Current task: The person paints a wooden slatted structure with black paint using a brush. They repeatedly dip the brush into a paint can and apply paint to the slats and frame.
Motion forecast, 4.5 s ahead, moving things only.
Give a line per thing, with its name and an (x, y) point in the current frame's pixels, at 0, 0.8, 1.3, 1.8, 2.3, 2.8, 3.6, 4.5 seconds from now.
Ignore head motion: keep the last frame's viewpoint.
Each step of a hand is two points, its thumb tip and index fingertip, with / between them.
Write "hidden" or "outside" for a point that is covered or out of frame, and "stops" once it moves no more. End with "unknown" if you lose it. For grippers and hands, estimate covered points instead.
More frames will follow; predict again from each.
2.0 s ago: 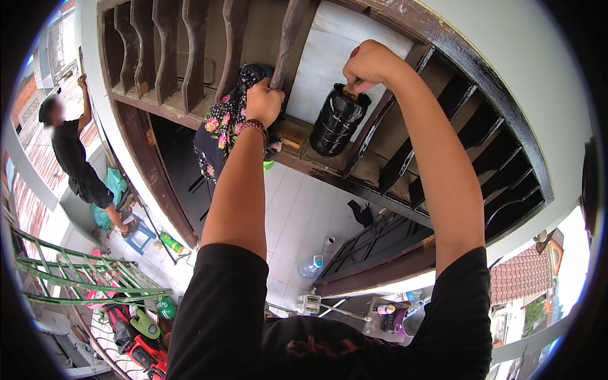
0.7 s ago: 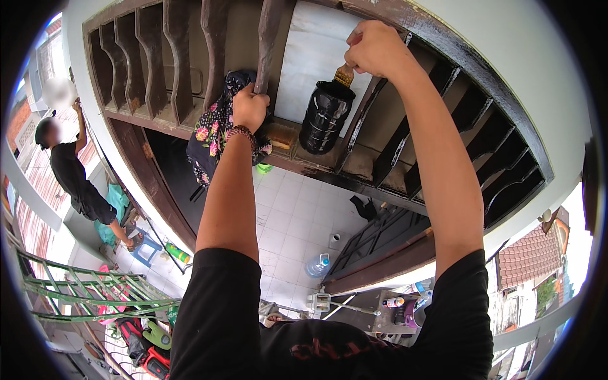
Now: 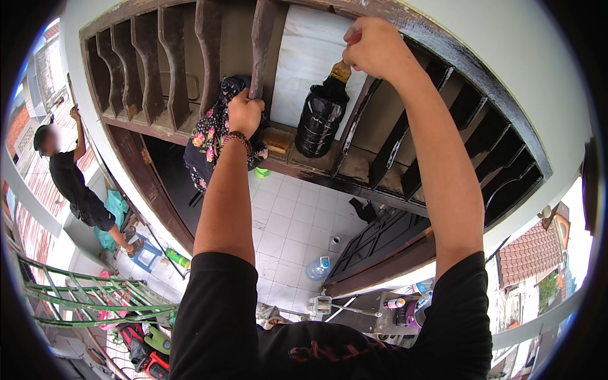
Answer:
paintbrush with red-tipped wooden handle: (345, 64) (336, 74) (335, 83) (331, 84) (337, 87) (339, 83) (342, 77) (361, 79)
right hand: (350, 56)/(352, 42) (340, 71)/(337, 56) (337, 73)/(329, 66) (332, 79)/(327, 70) (342, 79)/(330, 78) (340, 76)/(332, 74) (348, 74)/(344, 68) (374, 69)/(378, 70)

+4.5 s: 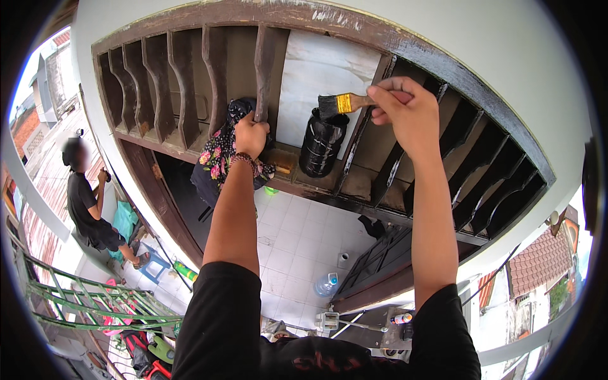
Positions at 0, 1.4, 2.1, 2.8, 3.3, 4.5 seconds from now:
paintbrush with red-tipped wooden handle: (360, 101) (389, 49) (377, 50) (388, 50) (435, 65) (414, 49)
right hand: (372, 91)/(376, 91) (403, 60)/(418, 61) (390, 54)/(406, 60) (402, 54)/(420, 65) (448, 68)/(462, 84) (413, 47)/(436, 65)

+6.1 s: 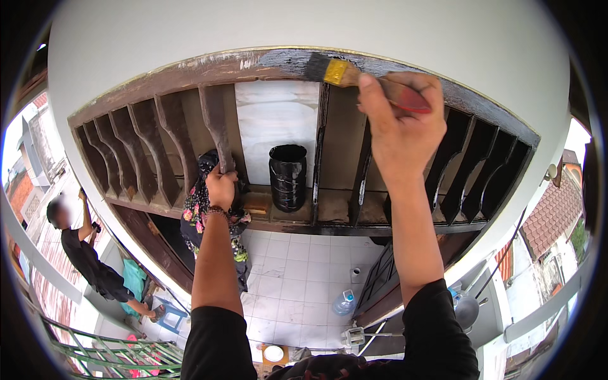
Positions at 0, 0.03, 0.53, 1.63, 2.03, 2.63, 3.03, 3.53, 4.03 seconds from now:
paintbrush with red-tipped wooden handle: (356, 77) (345, 75) (349, 67) (413, 77) (396, 76) (439, 92) (350, 80) (182, 87) (283, 69)
right hand: (369, 78)/(393, 76) (348, 78)/(374, 72) (349, 68)/(378, 64) (420, 75)/(439, 86) (398, 74)/(422, 85) (452, 92)/(465, 105) (336, 89)/(346, 78) (176, 96)/(178, 82) (290, 66)/(306, 65)

